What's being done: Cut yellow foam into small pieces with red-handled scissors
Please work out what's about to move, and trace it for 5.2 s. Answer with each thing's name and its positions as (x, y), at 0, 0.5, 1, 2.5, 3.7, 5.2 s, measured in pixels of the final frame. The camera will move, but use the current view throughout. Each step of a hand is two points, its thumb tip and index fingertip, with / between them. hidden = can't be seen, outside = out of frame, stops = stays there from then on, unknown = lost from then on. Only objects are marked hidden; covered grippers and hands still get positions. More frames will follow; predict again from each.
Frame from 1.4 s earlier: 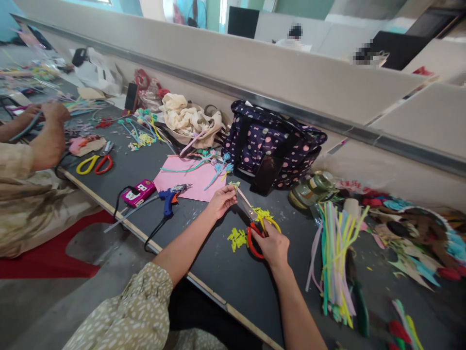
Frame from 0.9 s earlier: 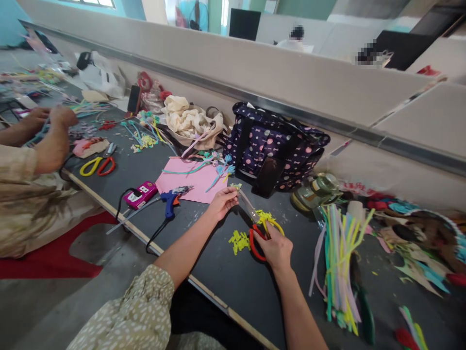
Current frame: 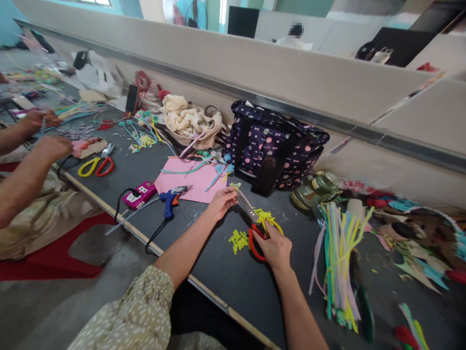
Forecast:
scissors with red and yellow handles: (255, 217) (255, 217) (253, 218) (255, 221) (255, 219) (271, 218)
right hand: (254, 230)/(261, 227) (254, 229)/(262, 230) (252, 229)/(260, 227) (252, 231)/(259, 227) (254, 229)/(259, 228) (266, 225)/(273, 226)

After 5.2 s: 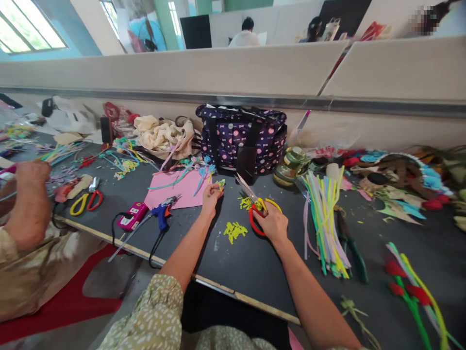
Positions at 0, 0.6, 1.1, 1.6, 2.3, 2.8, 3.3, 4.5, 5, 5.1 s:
scissors with red and yellow handles: (258, 203) (260, 202) (262, 202) (259, 204) (257, 204) (249, 206) (244, 206) stops
left hand: (224, 190)/(218, 187) (225, 190)/(221, 185) (237, 204)/(235, 204) (234, 224)/(237, 225) (235, 209)/(232, 209) (223, 188)/(222, 188) (222, 189)/(221, 189) stops
right hand: (254, 210)/(261, 210) (256, 209)/(262, 209) (258, 208)/(265, 209) (255, 211)/(262, 211) (254, 212)/(260, 211) (247, 217)/(255, 209) stops

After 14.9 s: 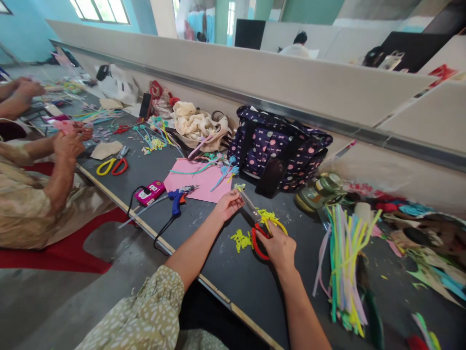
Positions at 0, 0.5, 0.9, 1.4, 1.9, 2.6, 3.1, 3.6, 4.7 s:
scissors with red and yellow handles: (258, 217) (259, 217) (259, 218) (259, 219) (268, 216) (269, 219) (276, 217) stops
small yellow foam piece: (240, 190) (240, 190) (240, 191) (240, 192) (244, 196) (250, 196) (239, 188) hidden hidden
left hand: (242, 194)/(239, 195) (242, 194)/(238, 196) (241, 194)/(237, 197) (241, 194)/(237, 197) (246, 196)/(244, 198) (247, 207)/(254, 196) (240, 190)/(240, 192) unknown
right hand: (257, 229)/(264, 224) (258, 230)/(266, 227) (257, 231)/(266, 231) (257, 230)/(266, 230) (264, 226)/(274, 221) (266, 227)/(276, 222) (270, 224)/(277, 227) stops

